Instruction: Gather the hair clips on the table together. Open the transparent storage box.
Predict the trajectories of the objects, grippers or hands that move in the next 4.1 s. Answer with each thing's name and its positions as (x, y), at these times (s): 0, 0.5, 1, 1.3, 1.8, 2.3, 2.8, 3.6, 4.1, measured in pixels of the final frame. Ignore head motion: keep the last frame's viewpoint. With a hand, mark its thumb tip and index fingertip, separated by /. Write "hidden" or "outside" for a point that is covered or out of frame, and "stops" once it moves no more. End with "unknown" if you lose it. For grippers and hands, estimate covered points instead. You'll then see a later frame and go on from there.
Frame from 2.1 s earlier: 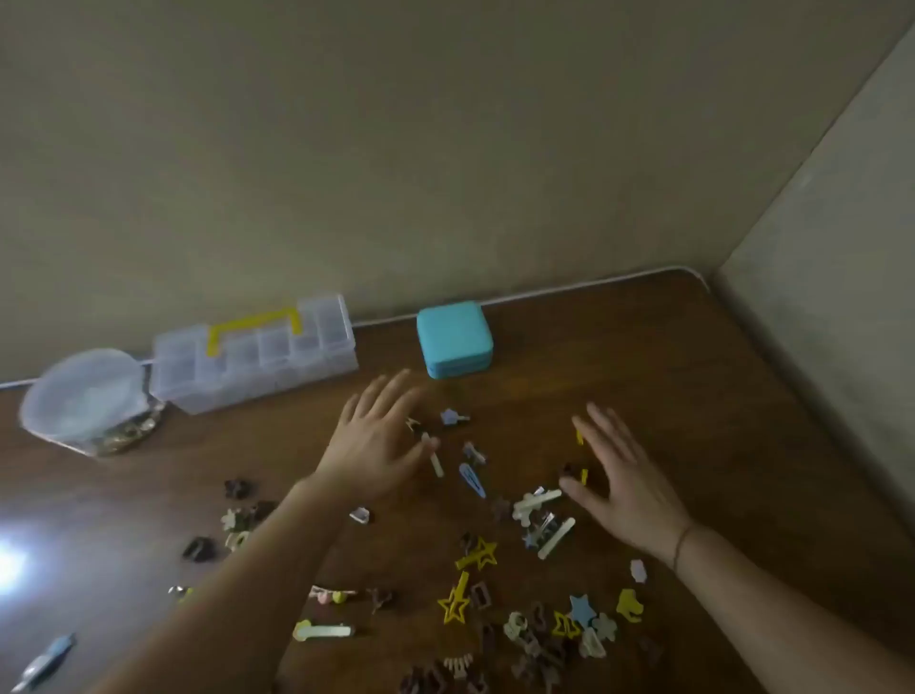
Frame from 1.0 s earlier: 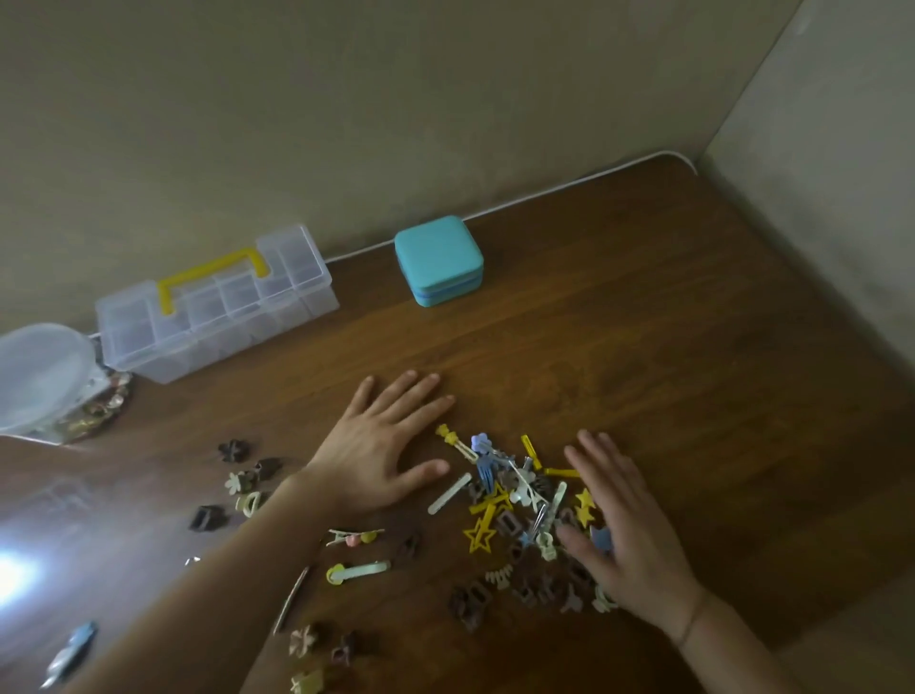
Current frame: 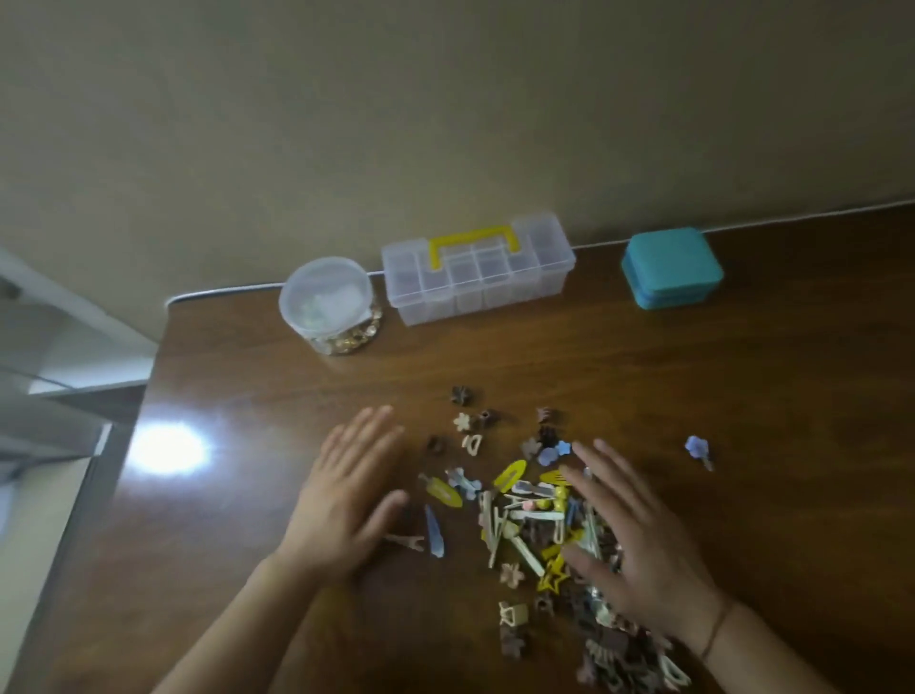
transparent storage box with yellow handle: (478, 268) (478, 268) (478, 268) (478, 268) (478, 268) (478, 268) (479, 286) (445, 425) (444, 430)
pile of assorted hair clips: (565, 558) (576, 564) (590, 578) (594, 585) (610, 622) (574, 582) stops
hair clip with yellow and pink beads: (539, 505) (539, 505) (539, 505) (573, 521) (573, 557) (568, 567) stops
left hand: (404, 483)/(400, 424) (463, 501)/(431, 436) (530, 571)/(485, 488) (564, 533)/(534, 453) (587, 585)/(560, 498) (425, 334)/(387, 326) (424, 312)/(379, 297) (391, 498)/(343, 427) (388, 501)/(339, 435)
right hand: (557, 540)/(553, 464) (478, 505)/(446, 440) (612, 499)/(594, 430) (595, 497)/(580, 426) (579, 588)/(558, 496) (569, 321)/(576, 294) (545, 281)/(563, 250) (394, 497)/(345, 418) (401, 500)/(341, 431)

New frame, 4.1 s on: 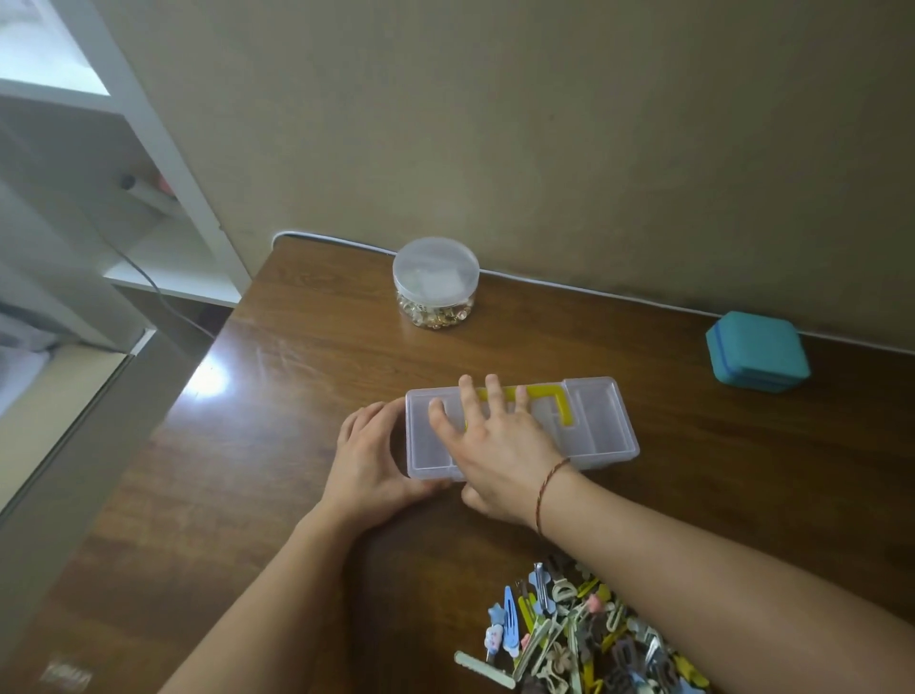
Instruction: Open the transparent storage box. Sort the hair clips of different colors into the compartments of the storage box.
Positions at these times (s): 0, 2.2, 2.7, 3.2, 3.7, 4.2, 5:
transparent storage box with yellow handle: (520, 426) (509, 517) (505, 534) (507, 538) stops
blue snap hair clip: (510, 620) (456, 579) (437, 596) stops
pale green long hair clip: (483, 668) (483, 668) (467, 624) (451, 577) hidden hidden hidden
blue star and white charm hair clip: (493, 632) (493, 632) (493, 632) (493, 632) (488, 629) (439, 548) (430, 572)
pale green long hair clip: hidden (512, 688) (512, 688) (512, 688) (512, 688) (512, 688) (497, 672)
left hand: (454, 473)/(417, 400) (421, 488)/(423, 481) (415, 483)/(412, 477) (431, 503)/(433, 503) (439, 518)/(448, 500) (423, 518)/(447, 507) (426, 514)/(446, 504)
right hand: (463, 477)/(429, 395) (468, 624)/(464, 606) unknown

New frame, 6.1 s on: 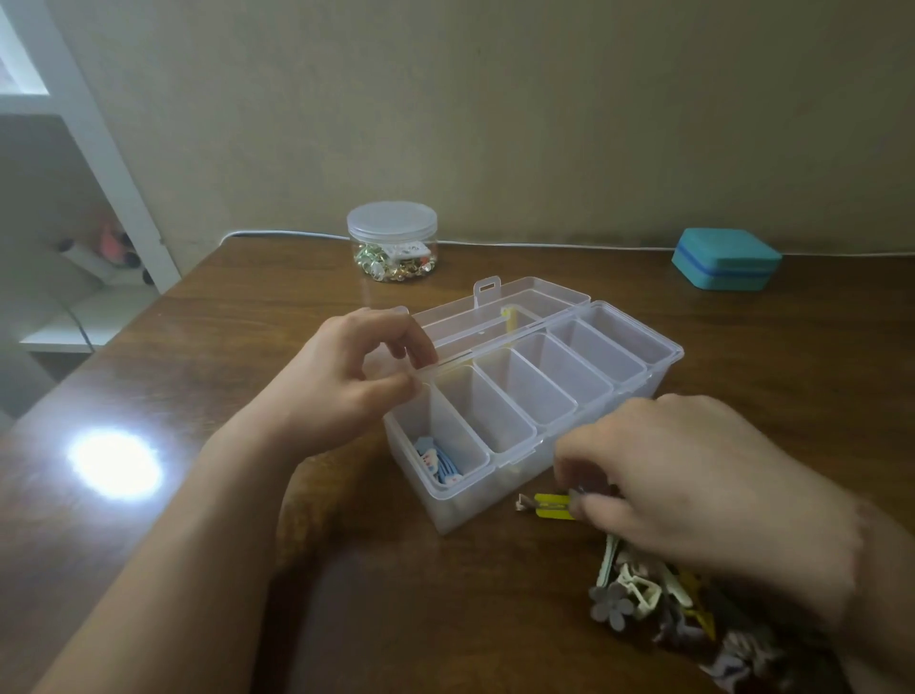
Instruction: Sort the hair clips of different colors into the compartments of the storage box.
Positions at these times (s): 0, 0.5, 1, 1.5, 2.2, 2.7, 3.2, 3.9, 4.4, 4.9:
yellow oval hair clip: (552, 505) (552, 505) (531, 523) (443, 458) stops
yellow hair clip with metal prong: hidden hidden hidden hidden (627, 471) (544, 397) hidden hidden hidden hidden
pale green long hair clip: (608, 561) (608, 561) (608, 561) (608, 561) (608, 561) (608, 561) (608, 561) (489, 367) (435, 461) (435, 461)
hair clip with yellow and pink beads: hidden hidden hidden hidden hidden hidden hidden hidden (670, 475) (655, 454)
left hand: (418, 378)/(440, 365) (414, 354)/(438, 367) (418, 359)/(438, 367) (405, 347)/(438, 366) (481, 387)/(485, 338) (450, 321)/(479, 328) (453, 325)/(481, 330) (449, 321)/(479, 333) (418, 311)/(480, 332) (425, 314)/(478, 331)
right hand: (543, 480)/(539, 452) (498, 440)/(481, 420) (532, 511)/(494, 488) (487, 397)/(466, 390) (631, 450)/(587, 440) (546, 395)/(555, 389) (609, 514)/(557, 493) (498, 412)/(497, 388) (621, 511)/(591, 496) (615, 458)/(585, 461)

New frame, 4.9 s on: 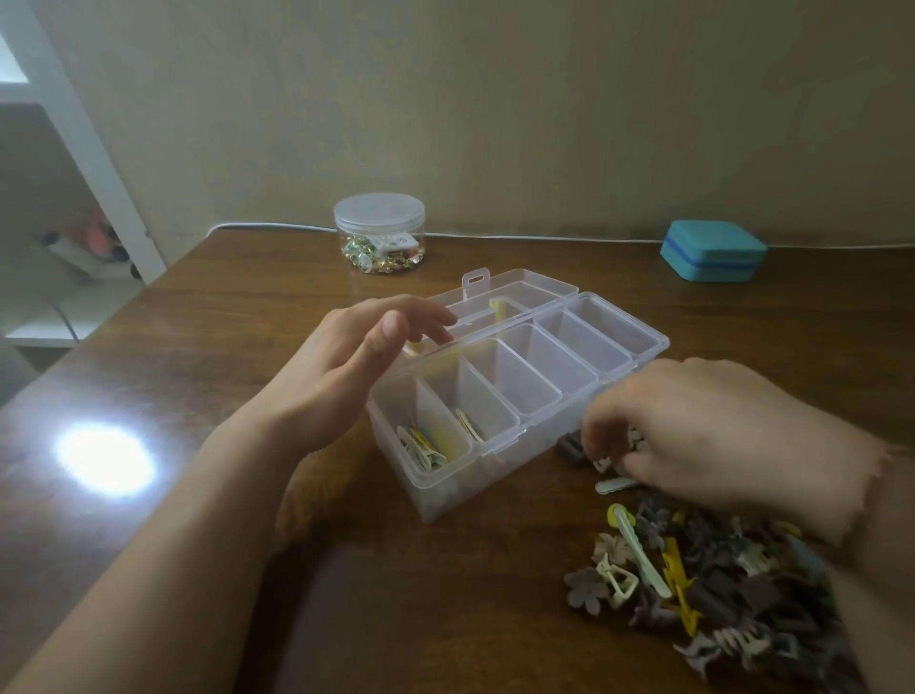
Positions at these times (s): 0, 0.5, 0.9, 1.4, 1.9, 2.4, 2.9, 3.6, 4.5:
hair clip with yellow and pink beads: (633, 441) (511, 352) hidden hidden hidden hidden hidden hidden hidden
pale green hair clip with yellow tip: (639, 551) (639, 551) (639, 551) (639, 551) (629, 531) (601, 408) (553, 400) (502, 392) (502, 392)
left hand: (399, 300)/(459, 319) (402, 303)/(458, 319) (406, 302)/(460, 321) (445, 346)/(462, 323) (468, 465)/(491, 301) (476, 453)/(484, 298) (473, 454)/(487, 307) stops
right hand: (595, 445)/(565, 448) (543, 342)/(541, 328) (574, 369)/(559, 370) (503, 370)/(490, 356) (657, 614)/(619, 569) (646, 395)/(620, 390) (630, 412)/(620, 418) (620, 462)/(609, 454) (679, 387)/(676, 382)

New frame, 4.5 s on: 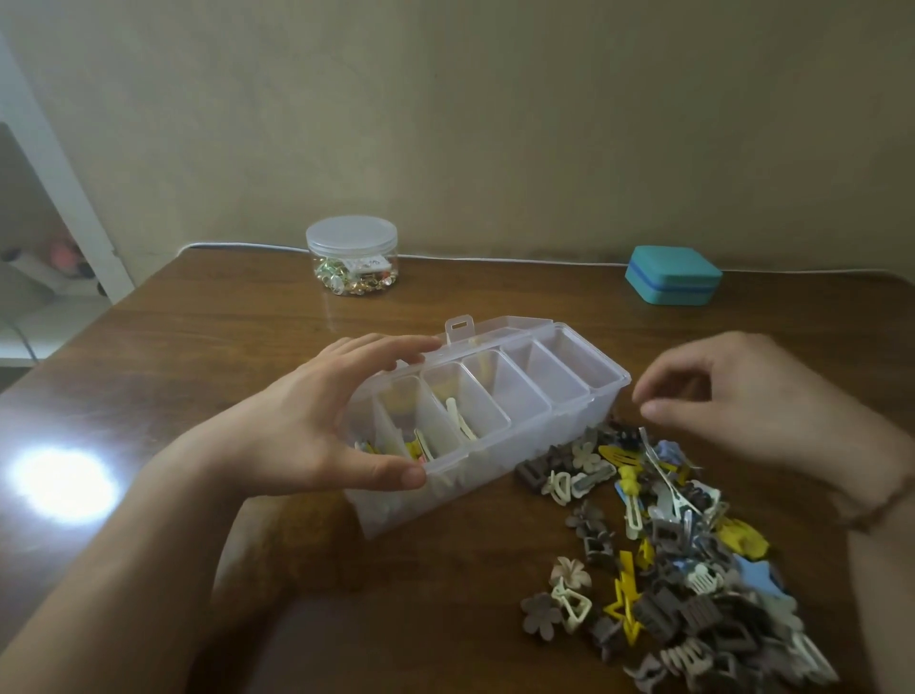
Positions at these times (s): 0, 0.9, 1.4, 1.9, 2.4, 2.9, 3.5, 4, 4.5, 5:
transparent storage box with yellow handle: (480, 425) (477, 423) (468, 423) (467, 426) (466, 432) (467, 430) (462, 430) stops
pale green long hair clip: (669, 484) (589, 395) hidden hidden hidden hidden hidden hidden hidden hidden
yellow star hair clip: hidden hidden hidden hidden hidden hidden (613, 584) (600, 580) (564, 461) (456, 427)
right hand: (632, 411)/(629, 406) (586, 406)/(563, 356) (533, 437)/(513, 425) (546, 651)/(534, 595) (662, 647)/(618, 596) (600, 638)/(574, 561) (576, 570)/(584, 581) (606, 576)/(569, 546) (556, 480)/(548, 464) (501, 412)/(480, 402)

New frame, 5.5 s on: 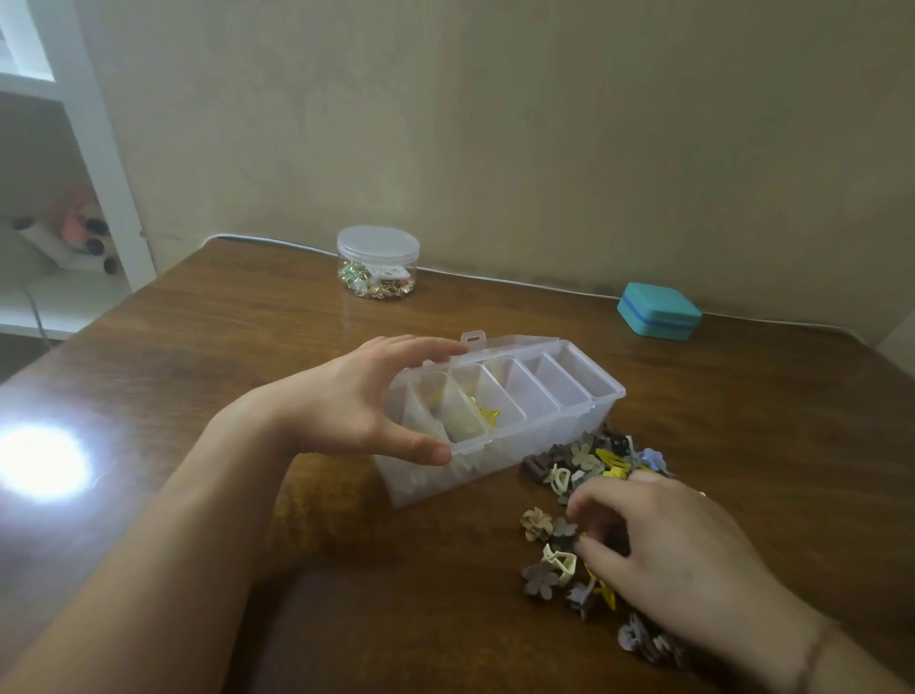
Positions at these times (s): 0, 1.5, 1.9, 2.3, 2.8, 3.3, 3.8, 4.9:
yellow star hair clip: (598, 580) (476, 397) (476, 397) (476, 397) (476, 397) (476, 397) (476, 397) hidden
hair clip with yellow flower: hidden (611, 475) (488, 365) hidden hidden hidden hidden hidden
blue snap hair clip: (600, 495) (600, 495) (600, 495) (600, 495) (603, 496) (463, 383) hidden hidden
small pale blue metal hair clip: hidden hidden hidden (648, 462) (638, 456) (628, 451) (618, 446) (471, 391)
left hand: (452, 459)/(470, 346) (451, 459)/(471, 343) (450, 459)/(471, 343) (447, 461)/(471, 343) (449, 461)/(472, 345) (448, 459)/(472, 341) (450, 461)/(475, 340) (419, 477)/(451, 349)
right hand: (558, 534)/(554, 509) (607, 485)/(587, 468) (484, 379)/(488, 365) (585, 409)/(571, 404) (620, 513)/(602, 497) (465, 376)/(464, 373) (578, 455)/(573, 450) (465, 391)/(474, 389)

